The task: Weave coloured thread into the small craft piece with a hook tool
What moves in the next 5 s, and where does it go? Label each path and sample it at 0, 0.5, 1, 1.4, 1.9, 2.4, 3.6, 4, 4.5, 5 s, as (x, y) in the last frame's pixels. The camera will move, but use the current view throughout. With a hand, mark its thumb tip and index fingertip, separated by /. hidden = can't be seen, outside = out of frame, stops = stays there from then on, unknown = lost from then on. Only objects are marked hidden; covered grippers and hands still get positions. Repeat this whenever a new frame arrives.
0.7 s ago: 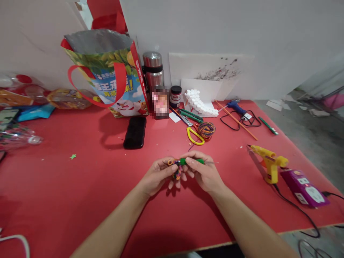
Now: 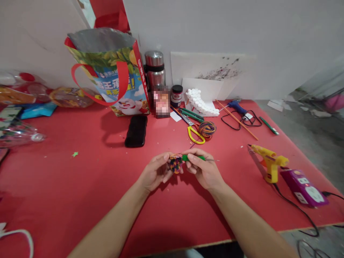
left hand: (171, 154)/(179, 160) (174, 160)/(177, 162) (172, 157)/(174, 162) (169, 153)/(172, 159) (176, 157)/(179, 163) (179, 159)/(178, 154) (179, 161)/(178, 151) stops

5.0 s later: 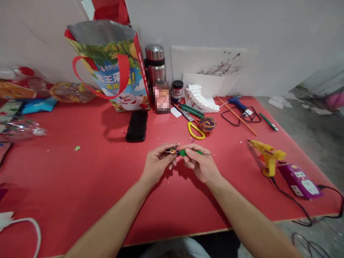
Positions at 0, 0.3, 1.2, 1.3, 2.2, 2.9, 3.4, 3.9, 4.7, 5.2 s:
left hand: (178, 153)/(179, 144) (179, 154)/(178, 144) (180, 154)/(178, 144) (180, 154)/(178, 142) (177, 151)/(178, 143) (182, 155)/(174, 135) (180, 153)/(172, 135) (180, 154)/(172, 134) (180, 155)/(172, 134) (178, 151)/(175, 144)

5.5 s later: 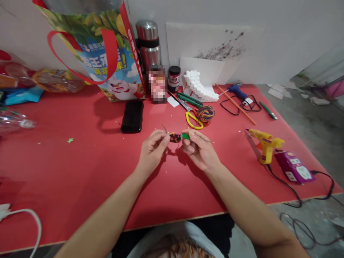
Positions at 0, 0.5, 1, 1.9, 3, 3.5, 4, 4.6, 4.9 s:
green-handled crochet hook: (187, 136) (188, 140) (189, 149) (220, 163) (194, 145) (188, 145) (188, 144) (191, 137) (187, 140)
small multicoloured crochet piece: (175, 138) (175, 141) (178, 156) (215, 198) (182, 152) (176, 151) (175, 149) (177, 140) (173, 139)
left hand: (171, 137)/(172, 141) (174, 142)/(173, 133) (184, 156)/(180, 153) (199, 178)/(199, 146) (172, 146)/(179, 134) (172, 145)/(178, 139) (174, 145)/(179, 133) (176, 142)/(169, 122) (177, 139)/(168, 124)
right hand: (188, 133)/(184, 133) (191, 136)/(185, 135) (190, 143)/(185, 146) (224, 171)/(218, 179) (194, 139)/(191, 142) (189, 140)/(185, 141) (188, 139)/(184, 141) (192, 133)/(188, 133) (186, 136)/(183, 135)

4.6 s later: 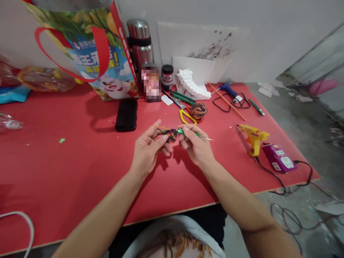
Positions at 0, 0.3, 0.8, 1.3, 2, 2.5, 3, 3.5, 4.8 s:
green-handled crochet hook: (184, 132) (180, 135) (180, 136) (180, 139) (180, 139) (179, 138) (179, 137) (180, 136) (179, 140)
small multicoloured crochet piece: (171, 135) (167, 135) (167, 136) (167, 139) (165, 139) (164, 139) (164, 141) (164, 140) (159, 141)
left hand: (170, 137)/(163, 119) (170, 135)/(162, 121) (170, 136)/(159, 120) (173, 140)/(159, 119) (169, 139)/(159, 116) (169, 140)/(159, 116) (169, 142)/(162, 117) (166, 140)/(164, 117) (162, 139)/(157, 113)
right hand: (184, 128)/(181, 128) (179, 131)/(176, 130) (181, 133)/(177, 131) (178, 135)/(174, 134) (181, 138)/(174, 133) (183, 134)/(176, 132) (181, 132)/(175, 133) (180, 131)/(176, 133) (181, 135)/(174, 135)

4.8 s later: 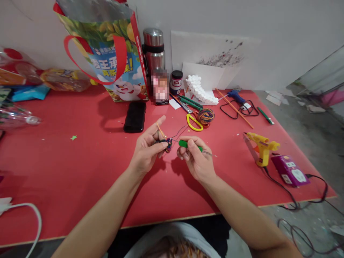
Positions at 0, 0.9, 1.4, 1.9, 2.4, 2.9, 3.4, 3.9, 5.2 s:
green-handled crochet hook: (187, 145) (187, 144) (186, 144) (197, 139) (198, 139) (191, 145) (191, 144) (192, 143) (188, 146)
small multicoloured crochet piece: (167, 145) (172, 144) (172, 142) (185, 146) (186, 146) (179, 154) (178, 152) (177, 145) (173, 146)
left hand: (170, 143)/(167, 117) (176, 141)/(166, 117) (178, 143)/(168, 117) (172, 142)/(177, 135) (170, 144)/(173, 143) (176, 148)/(182, 147) (174, 146)/(182, 136) (181, 150)/(180, 135) (179, 145)/(177, 129)
right hand: (190, 140)/(182, 139) (191, 140)/(183, 138) (187, 141)/(181, 139) (199, 133)/(194, 134) (197, 134)/(194, 134) (191, 140)/(187, 141) (191, 140)/(188, 139) (191, 140)/(186, 138) (187, 143)/(181, 141)

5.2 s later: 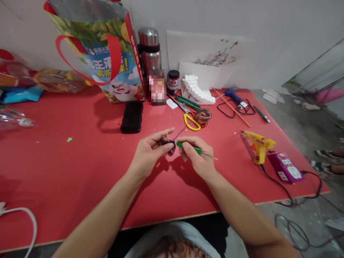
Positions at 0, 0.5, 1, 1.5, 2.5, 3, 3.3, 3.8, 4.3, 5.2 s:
green-handled crochet hook: (185, 146) (185, 146) (186, 145) (185, 146) (197, 143) (196, 145) (196, 142) (193, 142) stops
small multicoloured crochet piece: (170, 146) (168, 145) (171, 142) (168, 145) (179, 145) (178, 147) (180, 146) (175, 146) stops
left hand: (176, 145)/(173, 129) (172, 142)/(169, 123) (170, 145)/(170, 127) (174, 145)/(169, 123) (174, 148)/(181, 140) (173, 142)/(180, 138) (180, 139)/(181, 137) (173, 143)/(178, 140) (173, 144)/(176, 143) (171, 146)/(176, 142)
right hand: (184, 143)/(178, 141) (185, 145)/(177, 142) (186, 142)/(179, 141) (184, 143)/(178, 142) (200, 135)/(195, 139) (197, 139)/(191, 141) (199, 135)/(193, 138) (193, 136)/(188, 139) stops

